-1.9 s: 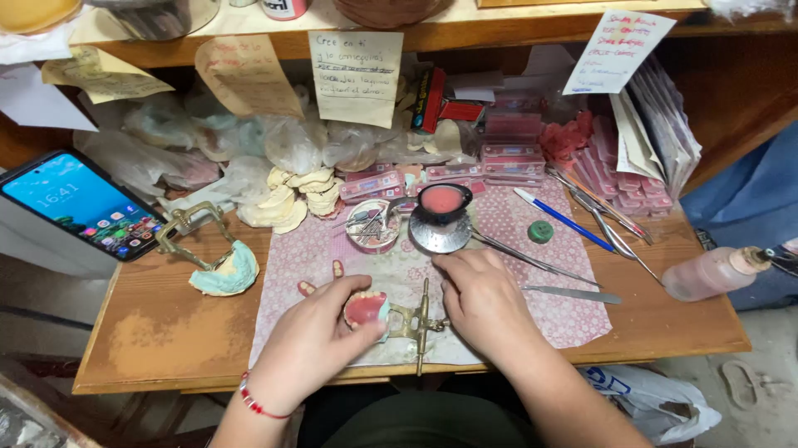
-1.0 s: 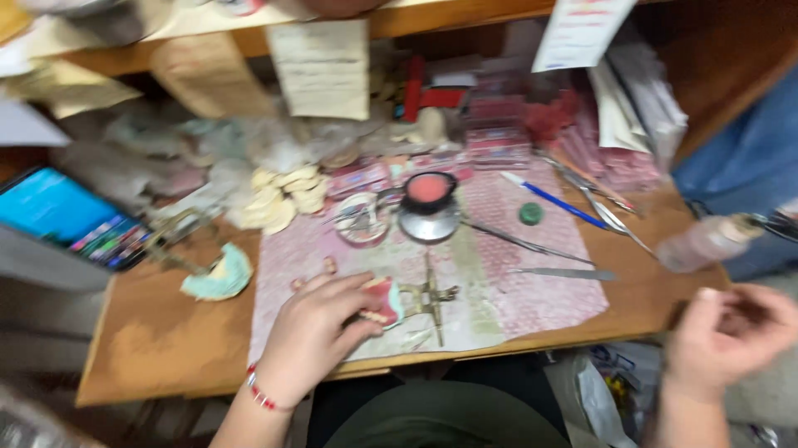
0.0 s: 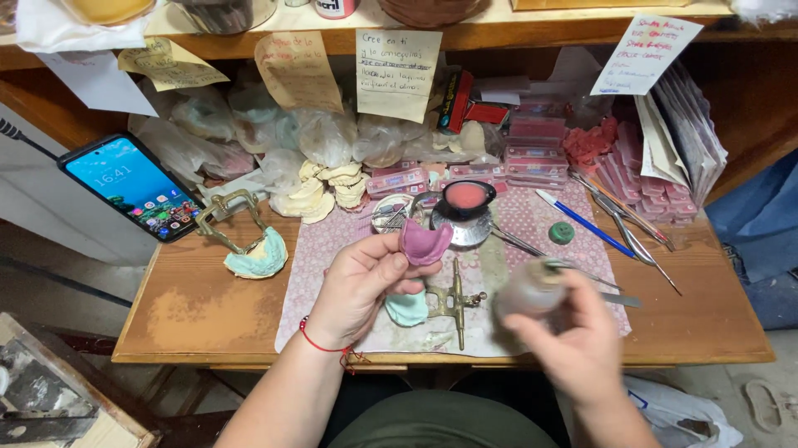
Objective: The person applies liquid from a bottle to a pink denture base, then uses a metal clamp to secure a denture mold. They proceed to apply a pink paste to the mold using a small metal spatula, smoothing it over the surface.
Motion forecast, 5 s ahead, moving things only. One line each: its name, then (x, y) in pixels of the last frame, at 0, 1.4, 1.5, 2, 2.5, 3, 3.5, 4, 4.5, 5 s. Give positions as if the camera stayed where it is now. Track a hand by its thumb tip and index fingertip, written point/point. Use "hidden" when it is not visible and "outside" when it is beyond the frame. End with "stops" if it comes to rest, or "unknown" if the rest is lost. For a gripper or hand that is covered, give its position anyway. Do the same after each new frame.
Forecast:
translucent plastic bottle with nozzle: (530, 291) (468, 289) (475, 283) (474, 290) (448, 282) (458, 281) (457, 290) (462, 288) (462, 282) (469, 285)
left hand: (410, 260)/(425, 238) (401, 271)/(417, 246) (401, 269)/(418, 246) (402, 270)/(416, 245) (410, 270)/(416, 255) (409, 271)/(415, 253) (409, 270)/(415, 253) (403, 268)/(413, 251) stops
right hand: (508, 322)/(542, 277) (454, 315)/(474, 275) (461, 307)/(482, 269) (461, 309)/(480, 275) (434, 307)/(454, 264) (446, 303)/(466, 266) (446, 311)/(463, 271) (455, 308)/(466, 274) (454, 303)/(467, 266) (461, 304)/(473, 271)

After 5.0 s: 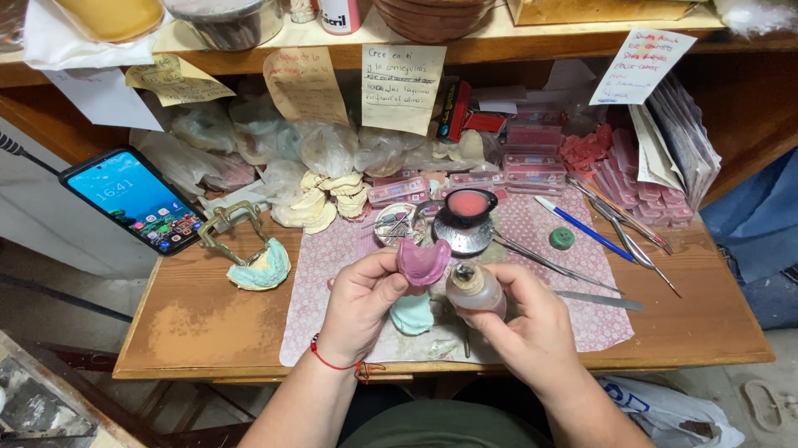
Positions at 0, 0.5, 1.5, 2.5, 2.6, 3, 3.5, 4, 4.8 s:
right hand: (466, 310)/(478, 276) (471, 300)/(486, 267) (468, 315)/(472, 277) (450, 309)/(465, 267) (449, 308)/(464, 266) (450, 311)/(463, 268) (460, 309)/(472, 270) (454, 321)/(464, 282) (477, 298)/(490, 264)

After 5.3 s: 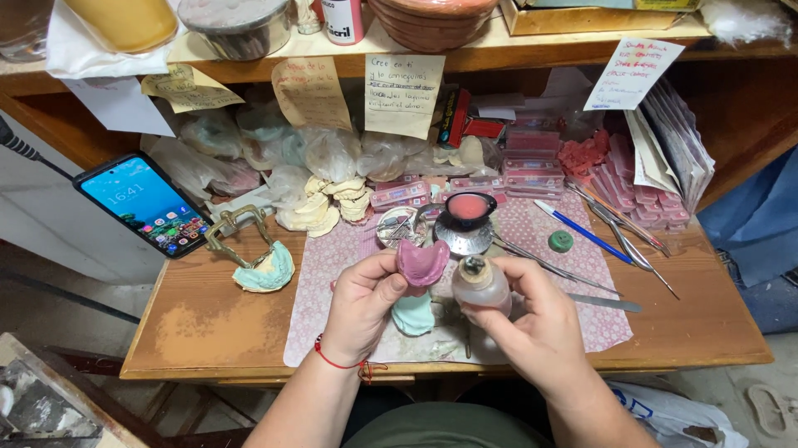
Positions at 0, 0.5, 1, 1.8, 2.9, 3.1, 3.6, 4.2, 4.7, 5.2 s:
pink upper denture: (423, 263) (425, 263) (425, 263) (422, 262) (372, 284) (394, 298) (409, 305) (412, 306) (406, 310) (420, 321)
brass articulator clamp with light blue mold: (440, 312) (440, 312) (440, 312) (440, 312) (440, 312) (440, 312) (440, 312) (440, 312) (449, 308) (454, 299)
translucent plastic bottle with nozzle: (480, 286) (470, 290) (476, 291) (485, 296) (710, 269) stops
left hand: (406, 280)/(417, 261) (414, 280)/(422, 264) (408, 282)/(419, 266) (406, 279)/(417, 261) (369, 308)/(367, 292) (387, 314)/(392, 302) (400, 319)/(405, 300) (405, 318)/(406, 308) (396, 319)/(391, 288) (415, 318)/(418, 282)

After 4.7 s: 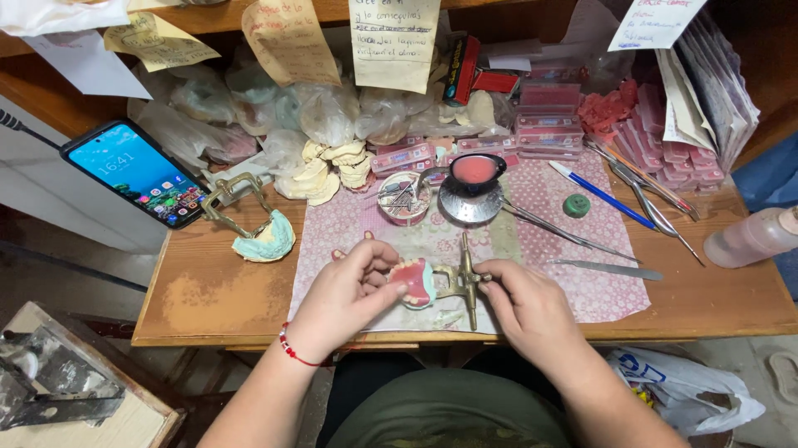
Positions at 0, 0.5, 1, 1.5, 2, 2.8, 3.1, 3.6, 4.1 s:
pink upper denture: (409, 283) (423, 295) (424, 297) (422, 299) (431, 304) stops
brass articulator clamp with light blue mold: (451, 283) (456, 273) (454, 271) (455, 270) (465, 275) stops
left hand: (399, 292)/(393, 260) (417, 291)/(421, 254) (419, 289)/(428, 266) (414, 293)/(415, 261) (431, 301)/(428, 265) (440, 302)/(442, 265) (437, 299)/(445, 267) (436, 305)/(441, 264) (441, 308)/(443, 267)
right hand: (486, 284)/(478, 269) (500, 276)/(487, 261) (506, 289)/(501, 259) (470, 310)/(472, 249) (459, 306)/(451, 277) (460, 304)/(458, 277) (458, 302)/(459, 288) (458, 302)/(454, 280) (457, 300)/(454, 283)

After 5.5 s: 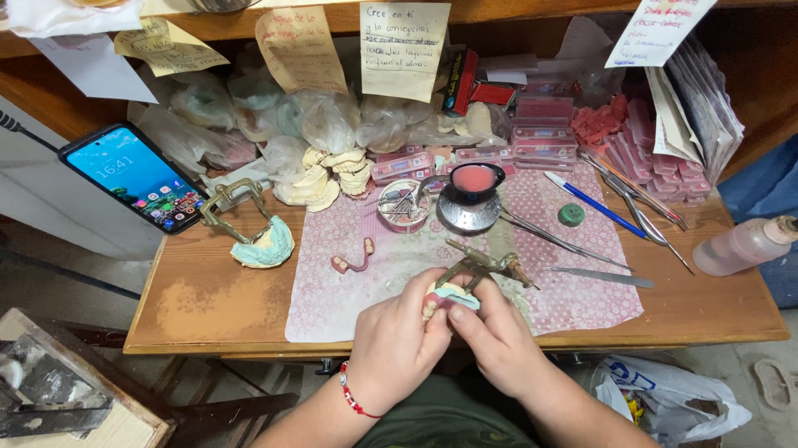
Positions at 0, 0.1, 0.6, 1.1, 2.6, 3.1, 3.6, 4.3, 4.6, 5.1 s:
right hand: (456, 308)/(450, 286) (456, 310)/(450, 286) (461, 309)/(453, 290) (471, 311)/(454, 299) (464, 311)/(445, 295) (463, 306)/(445, 303) (462, 305)/(444, 296) (464, 301)/(456, 297) (465, 299)/(460, 294) (472, 307)/(476, 317)

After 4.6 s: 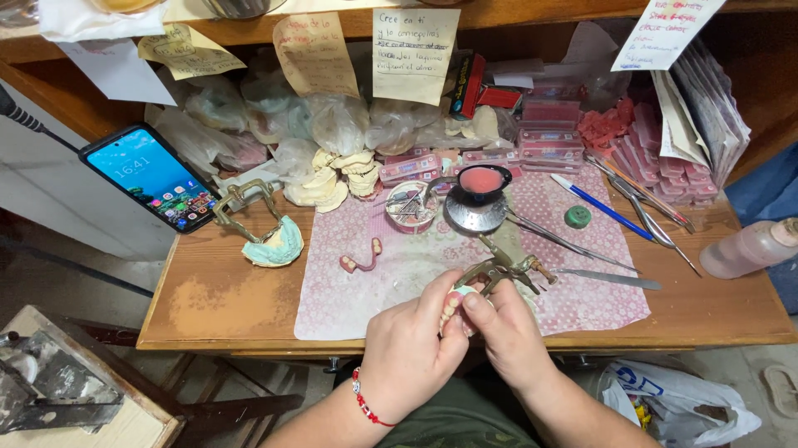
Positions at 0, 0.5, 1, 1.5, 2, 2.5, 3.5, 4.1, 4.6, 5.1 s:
pink upper denture: (453, 311) (451, 312) (451, 312) (426, 305) (422, 288) (411, 288) (403, 265) (392, 261) (423, 266) (447, 263)
brass articulator clamp with light blue mold: (486, 274) (480, 275) (482, 276) (473, 285) (467, 275) (456, 296) (439, 294) (413, 300) (434, 313) (456, 312)
left hand: (454, 320)/(456, 270) (450, 314)/(453, 271) (451, 314)/(458, 271) (426, 304)/(441, 274) (408, 290)/(429, 268) (394, 272)/(426, 267) (388, 282)/(400, 234) (392, 260)/(396, 241) (401, 264)/(422, 244) (424, 277)/(436, 235)
right hand: (471, 297)/(466, 293) (478, 305)/(482, 316) (475, 306)/(479, 319) (494, 317)/(477, 259) (513, 296)/(488, 242) (494, 347)/(483, 274) (462, 360)/(455, 303) (498, 358)/(469, 283) (702, 319)/(682, 323) (761, 387)/(751, 404)

